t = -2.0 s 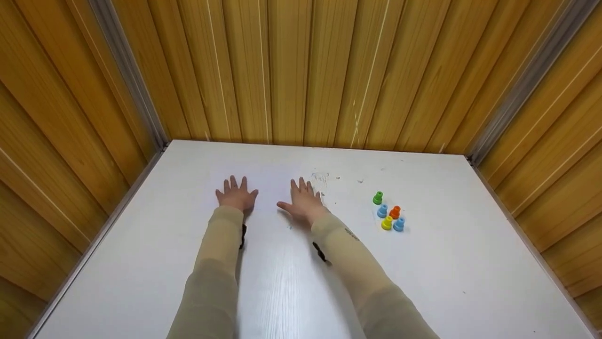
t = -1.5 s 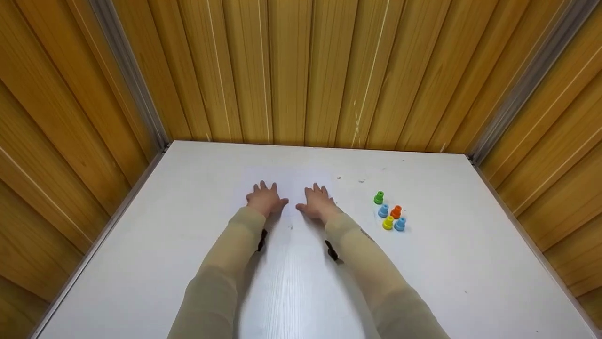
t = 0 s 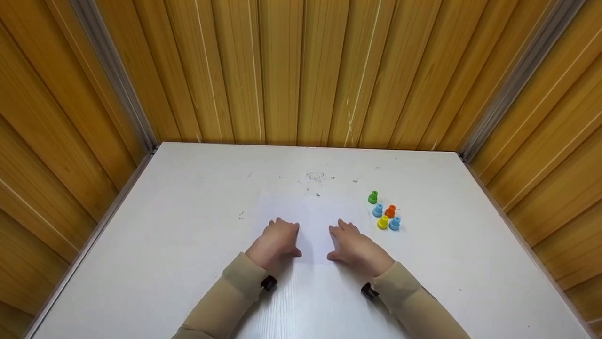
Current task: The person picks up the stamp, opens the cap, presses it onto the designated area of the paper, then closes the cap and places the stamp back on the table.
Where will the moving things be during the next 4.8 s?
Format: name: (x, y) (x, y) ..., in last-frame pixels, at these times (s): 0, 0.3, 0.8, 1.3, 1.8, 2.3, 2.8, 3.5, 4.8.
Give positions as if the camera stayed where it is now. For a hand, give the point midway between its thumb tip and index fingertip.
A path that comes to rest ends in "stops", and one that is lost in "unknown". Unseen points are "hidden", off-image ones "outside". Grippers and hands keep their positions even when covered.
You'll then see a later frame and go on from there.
light blue stamp: (394, 224) (394, 224) (394, 224) (394, 224) (395, 224) (394, 224) (398, 217) (376, 202) (328, 211)
left hand: (303, 245) (304, 245) (303, 246) (303, 245) (301, 238) (301, 239) (300, 239) (305, 237) (329, 216)
right hand: (334, 246) (334, 244) (380, 204) (403, 216) (400, 221) (398, 223) (402, 216) (381, 200) (335, 210)

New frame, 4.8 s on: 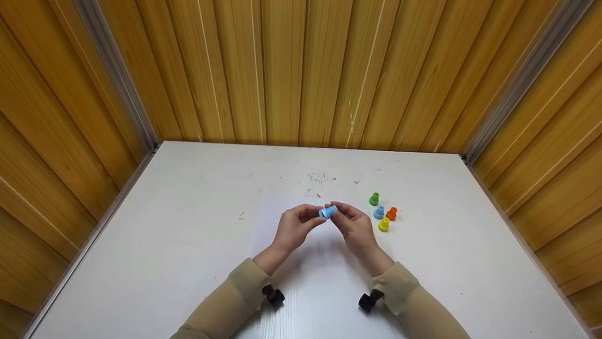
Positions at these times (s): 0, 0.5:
light blue stamp cap: (322, 214) (310, 205)
left hand: (330, 217) (319, 208)

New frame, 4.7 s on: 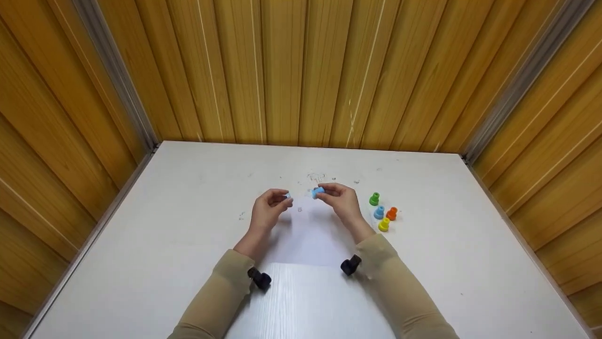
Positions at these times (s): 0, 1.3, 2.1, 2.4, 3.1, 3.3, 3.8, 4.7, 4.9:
light blue stamp: (318, 192) (312, 205) (321, 198) (330, 194) (404, 185) (403, 192) (398, 195) stops
light blue stamp cap: (289, 196) (305, 207) hidden hidden hidden hidden hidden hidden hidden
left hand: (295, 200) (312, 212) (296, 221) (293, 226) unknown
right hand: (321, 193) (315, 207) (326, 198) (335, 194) (408, 185) (409, 192) (402, 195) (401, 208) (398, 211)

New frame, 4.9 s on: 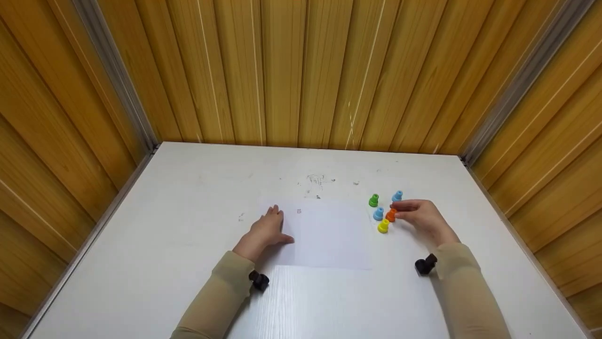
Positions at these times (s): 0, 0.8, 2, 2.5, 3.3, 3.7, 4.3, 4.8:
orange stamp: (391, 216) (393, 210) (334, 204) (326, 210) (327, 204) (322, 196) (319, 205) (317, 207)
orange stamp cap: hidden hidden hidden (318, 212) (311, 206) (292, 196) stops
right hand: (398, 213) (398, 210) (342, 203) (331, 211) (334, 204) (327, 196) (322, 206) (320, 211)

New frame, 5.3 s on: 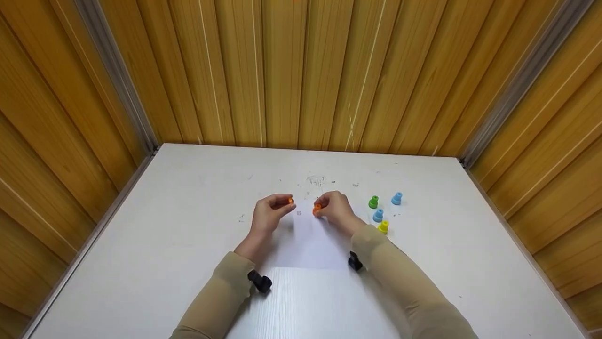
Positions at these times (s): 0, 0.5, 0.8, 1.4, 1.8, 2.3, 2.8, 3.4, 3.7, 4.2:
orange stamp: (317, 210) (317, 210) (317, 210) (317, 210) (317, 210) (332, 185) (322, 205) (318, 210) (319, 210) (338, 198)
orange stamp cap: (291, 201) (290, 200) (290, 200) (290, 199) (290, 199) (297, 200) (310, 209) (311, 211) (312, 212) hidden
left hand: (299, 204) (298, 203) (298, 203) (297, 202) (298, 202) (305, 205) (318, 213) (319, 216) (319, 215) (299, 224)
right hand: (320, 214) (320, 213) (320, 214) (320, 214) (320, 213) (336, 188) (327, 208) (323, 212) (324, 212) (345, 198)

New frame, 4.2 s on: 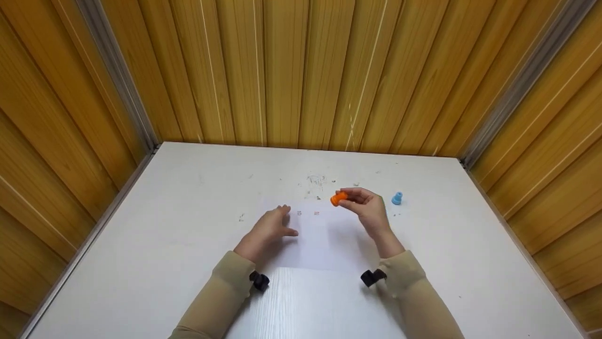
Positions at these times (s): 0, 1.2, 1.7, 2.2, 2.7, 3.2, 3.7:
orange stamp: (339, 198) (404, 212) (403, 212) (404, 210) (405, 208) (405, 208) hidden
yellow stamp: (383, 228) (383, 228) (383, 228) (383, 228) (383, 228) (383, 228) (380, 215)
right hand: (345, 198) (410, 212) (409, 212) (399, 213) (387, 227) (387, 227) (385, 214)

